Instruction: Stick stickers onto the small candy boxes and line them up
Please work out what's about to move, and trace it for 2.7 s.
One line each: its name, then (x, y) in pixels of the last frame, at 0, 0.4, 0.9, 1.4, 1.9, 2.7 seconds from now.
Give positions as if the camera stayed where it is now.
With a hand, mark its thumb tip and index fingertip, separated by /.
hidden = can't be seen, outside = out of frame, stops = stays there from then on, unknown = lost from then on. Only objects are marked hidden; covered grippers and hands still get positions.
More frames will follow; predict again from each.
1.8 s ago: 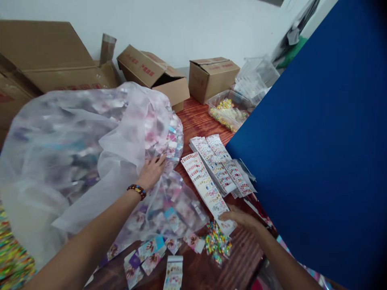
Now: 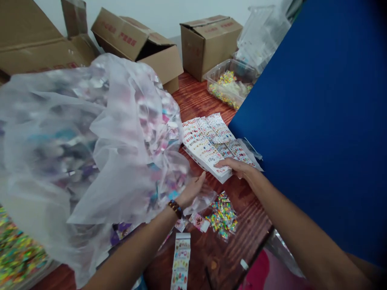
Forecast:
stack of sticker sheets: (206, 151) (210, 157) (219, 168) (210, 167) (201, 155) (203, 149)
left hand: (206, 172)/(210, 181) (198, 156)/(209, 155) (197, 158)/(206, 158) (201, 147)/(201, 146) (189, 136)/(188, 135) (202, 140)/(187, 137)
right hand: (215, 165)/(213, 166) (222, 175)/(218, 172) (238, 192)/(229, 181) (226, 197)/(224, 177) (215, 177)/(212, 169) (212, 173)/(212, 167)

